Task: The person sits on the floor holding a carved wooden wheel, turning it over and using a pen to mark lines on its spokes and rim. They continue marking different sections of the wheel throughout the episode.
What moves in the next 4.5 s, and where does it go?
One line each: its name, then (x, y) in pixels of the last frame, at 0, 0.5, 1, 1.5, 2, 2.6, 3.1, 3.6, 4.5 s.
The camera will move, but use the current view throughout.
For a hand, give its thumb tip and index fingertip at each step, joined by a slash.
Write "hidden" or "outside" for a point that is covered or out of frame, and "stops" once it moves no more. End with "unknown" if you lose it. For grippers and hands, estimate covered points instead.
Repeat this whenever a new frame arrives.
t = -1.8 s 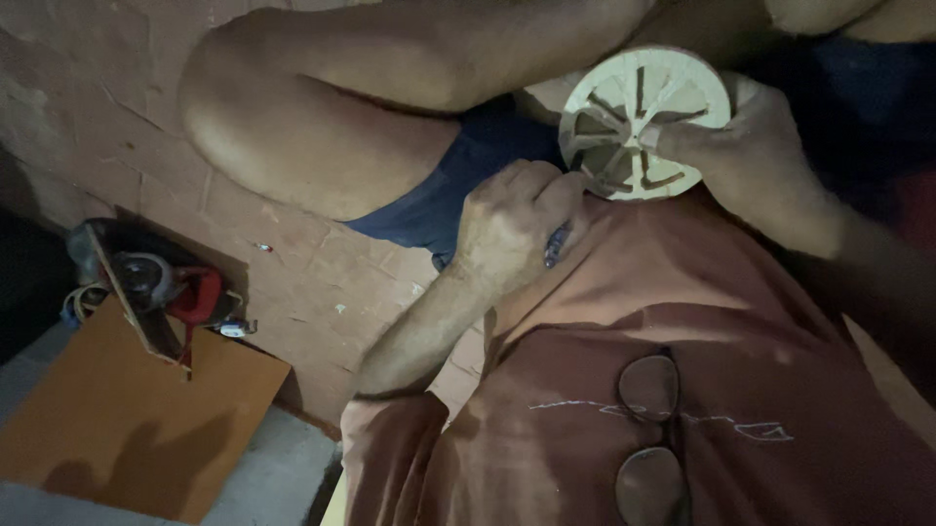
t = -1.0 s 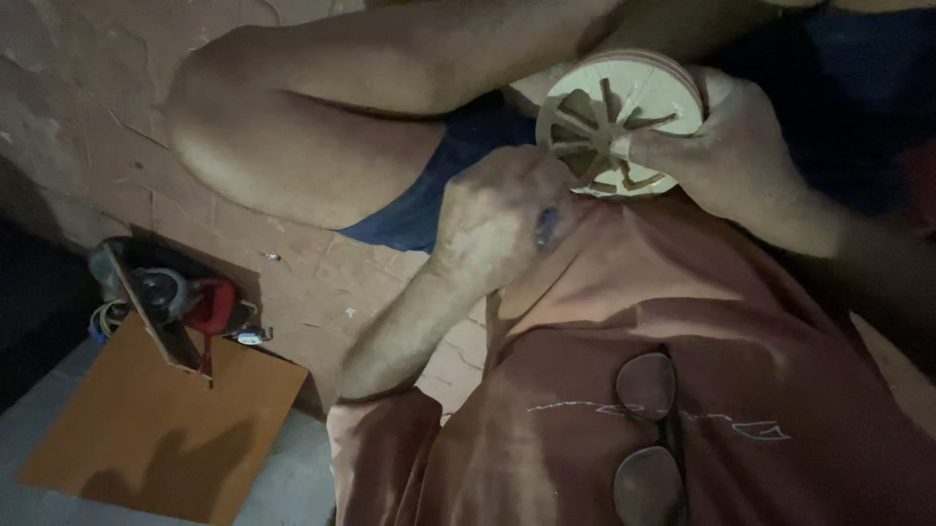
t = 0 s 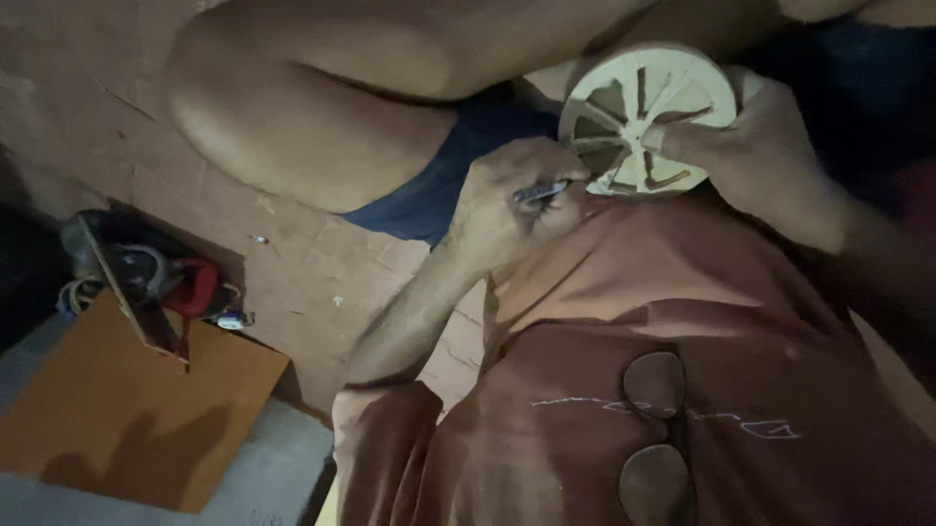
carved wooden spoked wheel: (646, 120) (662, 114) (677, 108) (682, 107) (682, 106) (696, 100) (685, 82) (673, 88) (670, 91)
blue pen-like craft tool: (560, 187) (574, 189) (574, 206) (582, 199) (590, 199) (494, 172) (575, 246) (594, 222) (593, 211)
left hand: (577, 183)/(577, 168) (598, 177)/(605, 154) (589, 199)/(595, 182) (603, 186)/(607, 169) (609, 183)/(621, 156) (520, 161)/(525, 149) (599, 208)/(606, 195) (616, 185)/(631, 163) (615, 190)/(620, 165)
right hand: (655, 138)/(661, 101) (672, 126)/(674, 90) (691, 122)/(685, 91) (696, 122)/(692, 91) (698, 119)/(691, 87) (711, 118)/(707, 80) (697, 97)/(695, 59) (687, 98)/(682, 62) (682, 103)/(670, 79)

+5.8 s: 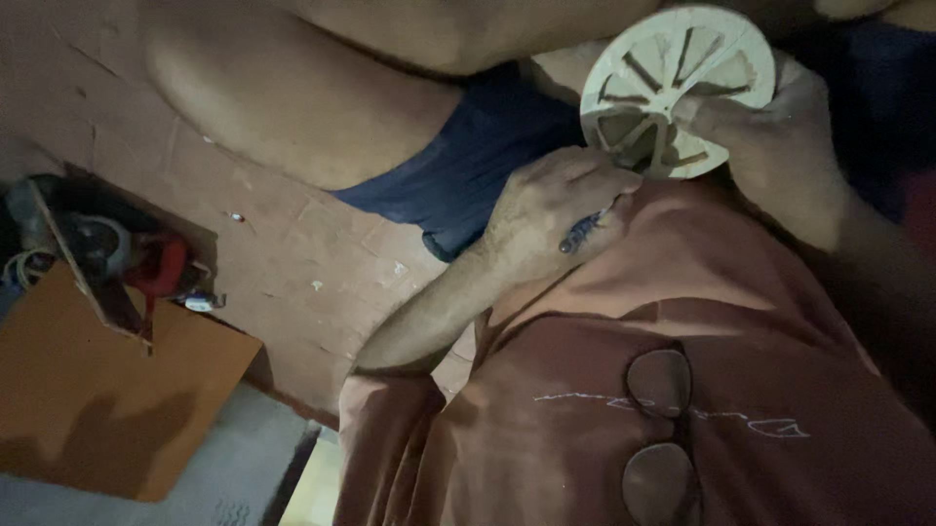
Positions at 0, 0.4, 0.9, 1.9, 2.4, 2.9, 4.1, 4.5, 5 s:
carved wooden spoked wheel: (677, 94) (672, 97) (678, 98) (671, 105) (655, 110) (646, 109) (614, 108) (646, 77) (659, 39)
blue pen-like craft tool: (600, 218) (596, 198) (605, 178) (624, 172) (624, 184) (613, 183) (590, 221) (472, 48) (539, 76)
left hand: (616, 204)/(628, 181) (606, 199)/(625, 175) (616, 177)/(629, 162) (635, 167)/(639, 161) (638, 185)/(639, 168) (621, 187)/(632, 160) (593, 204)/(605, 190) (517, 68)/(513, 34) (614, 69)/(606, 26)
right hand: (685, 107)/(678, 75) (682, 111)/(681, 77) (687, 114)/(686, 81) (682, 118)/(680, 83) (672, 123)/(675, 88) (666, 125)/(660, 91) (618, 120)/(626, 106) (660, 83)/(661, 48) (673, 60)/(672, 18)

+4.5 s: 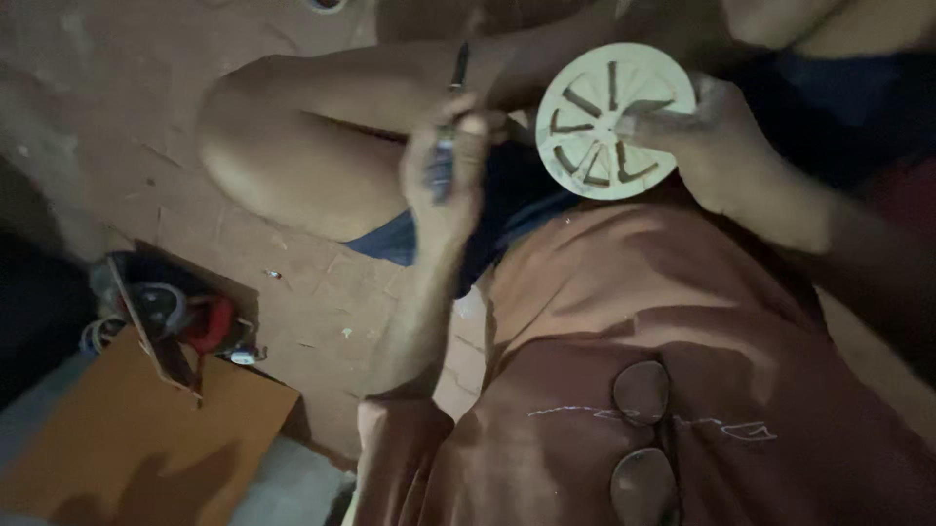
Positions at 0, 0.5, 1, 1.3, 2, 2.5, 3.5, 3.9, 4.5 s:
carved wooden spoked wheel: (614, 121) (616, 90) (624, 144) (631, 145) (659, 131) (650, 144) (646, 139) (639, 144) (635, 144)
blue pen-like craft tool: (450, 120) (517, 133) (542, 102) (530, 109) (573, 212) (568, 225) (586, 183) (573, 209) (573, 201)
left hand: (489, 131)/(485, 104) (579, 120)/(570, 85) (587, 151)/(591, 93) (573, 121)/(554, 48) (591, 206)/(589, 187) (580, 220)/(583, 203) (601, 177)/(604, 169) (578, 208)/(582, 204) (579, 205)/(580, 195)
right hand: (625, 126)/(625, 95) (629, 106)/(625, 72) (648, 151)/(655, 102) (641, 141)/(636, 109) (675, 135)/(673, 109) (662, 146)/(667, 119) (650, 147)/(659, 122) (648, 149)/(654, 125) (643, 149)/(651, 124)

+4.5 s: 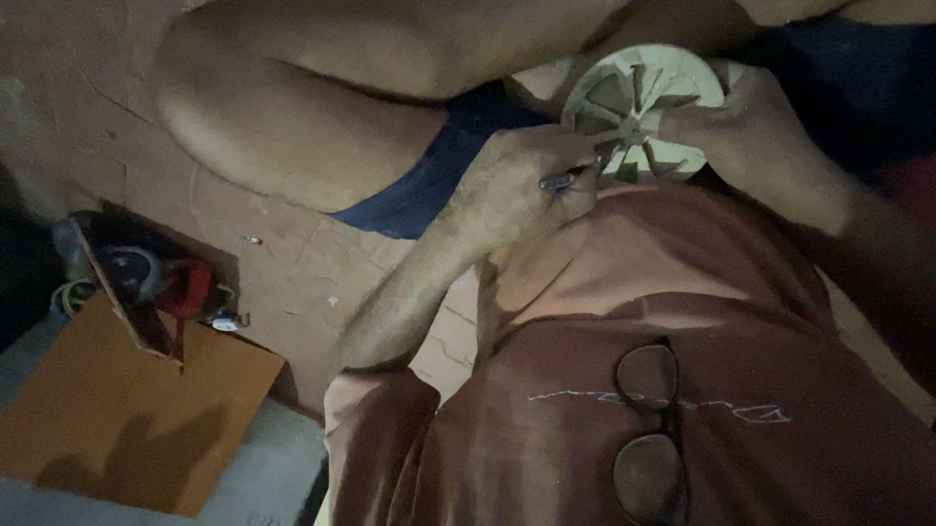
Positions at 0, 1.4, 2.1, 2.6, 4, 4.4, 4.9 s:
carved wooden spoked wheel: (642, 115) (645, 116) (676, 93) (719, 84) (645, 120) (641, 121) (631, 121)
blue pen-like craft tool: (576, 174) (556, 210) (530, 213) (541, 220) (568, 178) (591, 199) (591, 183)
left hand: (583, 178)/(584, 167) (569, 199)/(575, 173) (558, 192)/(560, 180) (561, 204)/(564, 191) (574, 171)/(572, 158) (591, 195)/(596, 187) (589, 179)/(593, 155)
right hand: (651, 121)/(659, 95) (655, 118)/(668, 92) (688, 105)/(683, 80) (728, 96)/(723, 51) (645, 135)/(665, 104) (635, 141)/(659, 102) (633, 136)/(648, 102)

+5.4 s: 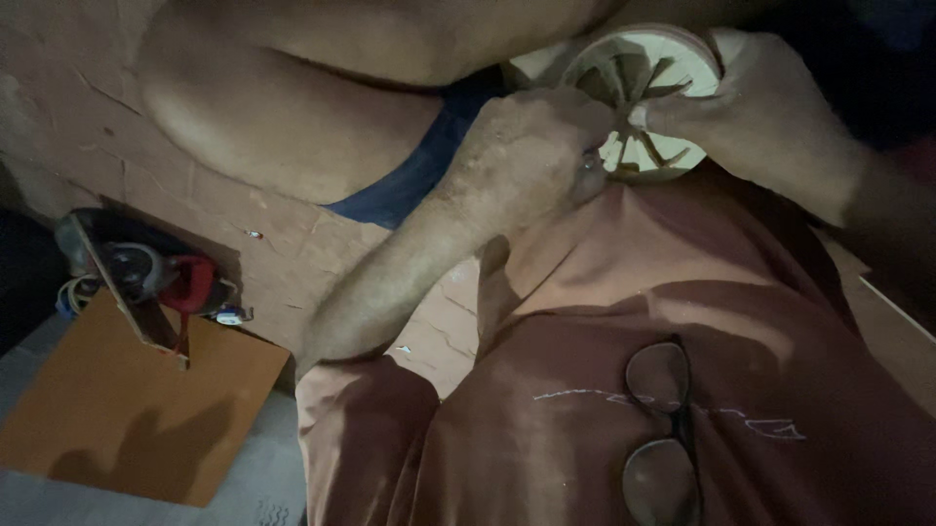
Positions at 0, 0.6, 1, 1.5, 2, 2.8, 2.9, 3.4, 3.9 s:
carved wooden spoked wheel: (639, 104) (637, 104) (637, 104) (633, 104) (643, 97) (674, 82) (674, 82) (670, 92) (667, 92)
blue pen-like craft tool: (591, 159) (594, 182) (594, 172) (591, 182) (578, 157) (613, 220) (613, 222) (604, 218) (596, 170)
left hand: (594, 159)/(598, 139) (600, 173)/(601, 152) (597, 176)/(588, 151) (598, 176)/(602, 151) (583, 156)/(600, 126) (639, 188)/(644, 168) (640, 184)/(644, 161) (614, 204)/(630, 173) (611, 173)/(626, 157)
right hand: (643, 118)/(655, 85) (646, 115)/(656, 81) (641, 117)/(653, 81) (638, 118)/(650, 72) (644, 105)/(659, 78) (687, 86)/(681, 63) (687, 85)/(683, 60) (685, 94)/(678, 69) (675, 99)/(680, 69)

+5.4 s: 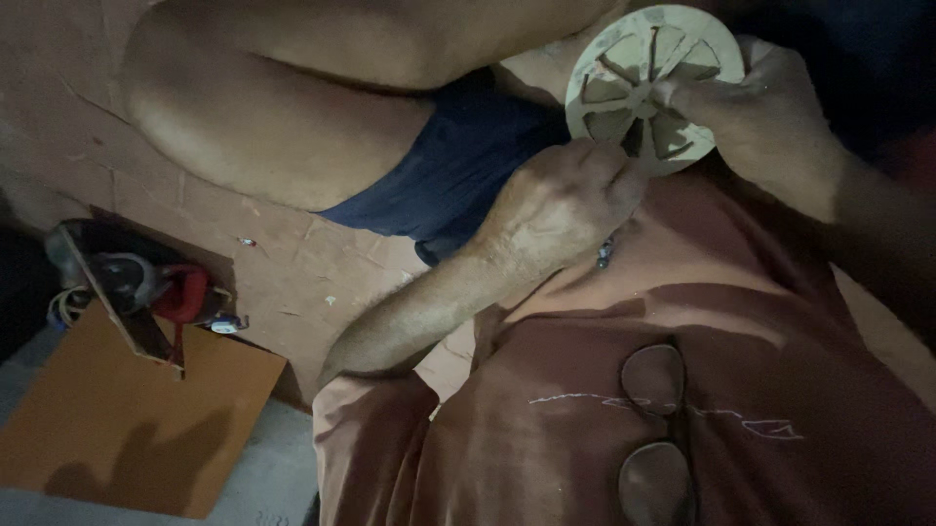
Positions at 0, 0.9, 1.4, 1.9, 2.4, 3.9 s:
carved wooden spoked wheel: (654, 91) (671, 89) (674, 86) (659, 93) (660, 95) (671, 81)
blue pen-like craft tool: (608, 244) (593, 226) (600, 199) (602, 229) (602, 165) (614, 170)
left hand: (618, 196)/(626, 173) (617, 202)/(625, 165) (631, 180)/(637, 152) (612, 206)/(617, 184) (604, 178)/(613, 159) (645, 157)/(654, 133)
right hand: (665, 90)/(659, 70) (681, 88)/(677, 64) (685, 88)/(680, 67) (671, 99)/(670, 79) (667, 105)/(679, 79) (696, 92)/(683, 69)

